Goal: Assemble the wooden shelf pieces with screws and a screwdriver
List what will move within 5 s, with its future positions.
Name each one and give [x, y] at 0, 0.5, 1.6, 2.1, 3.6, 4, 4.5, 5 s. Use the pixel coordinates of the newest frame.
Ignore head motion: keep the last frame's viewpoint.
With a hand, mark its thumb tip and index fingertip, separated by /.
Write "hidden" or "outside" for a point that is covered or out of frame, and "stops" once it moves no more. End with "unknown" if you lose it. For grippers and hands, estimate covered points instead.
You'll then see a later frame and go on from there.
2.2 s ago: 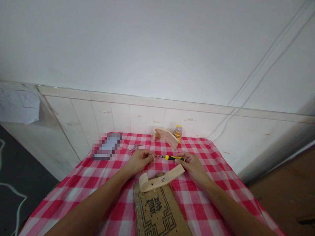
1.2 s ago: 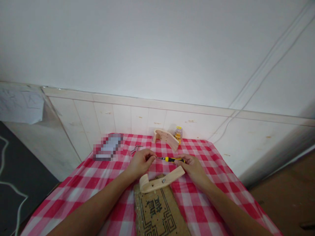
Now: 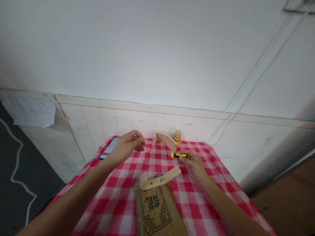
yellow and black screwdriver: [177, 155] [182, 151] [169, 155] [170, 155] [172, 155] [186, 162] [191, 163] [176, 191]
left hand: [146, 140]/[142, 141] [147, 168]/[143, 170] [150, 158]/[151, 163] [151, 157]/[152, 162] [152, 159]/[155, 156] [146, 162]/[147, 167] [145, 167]/[143, 174] [142, 183]/[140, 184]
right hand: [179, 157]/[181, 153] [184, 153]/[187, 148] [172, 155]/[174, 152] [173, 154]/[176, 152] [175, 154]/[177, 151] [186, 150]/[185, 153] [188, 151]/[188, 158] [171, 206]/[170, 204]

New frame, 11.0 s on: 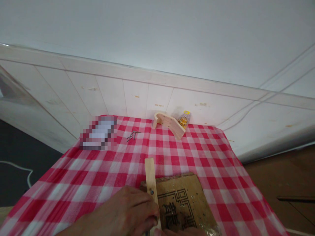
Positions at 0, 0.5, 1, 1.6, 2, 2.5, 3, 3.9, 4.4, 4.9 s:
yellow and black screwdriver: hidden outside [170, 191] [167, 204] [164, 205] [163, 202] [161, 207] [161, 203] [161, 204] [163, 201]
left hand: [159, 219]/[159, 221] [157, 215]/[157, 219] [156, 212]/[157, 215] [156, 212]/[159, 215] [156, 211]/[160, 211] [156, 213]/[162, 213] [156, 212]/[161, 214] [154, 212]/[156, 215] stops

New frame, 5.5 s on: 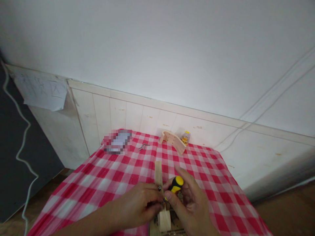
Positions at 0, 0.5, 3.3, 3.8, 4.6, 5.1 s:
right hand: [168, 192]/[170, 171] [172, 194]/[174, 171] [170, 195]/[173, 177] unknown

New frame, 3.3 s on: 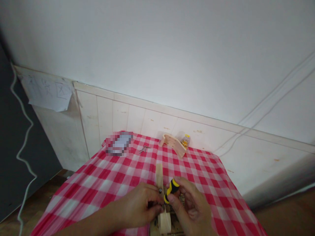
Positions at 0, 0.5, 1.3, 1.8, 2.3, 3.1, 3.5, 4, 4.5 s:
left hand: [160, 208]/[162, 214] [160, 208]/[164, 214] [158, 208]/[161, 214] [158, 208]/[160, 214] [156, 212]/[156, 211] [164, 210]/[160, 211] [164, 211]/[163, 211] stops

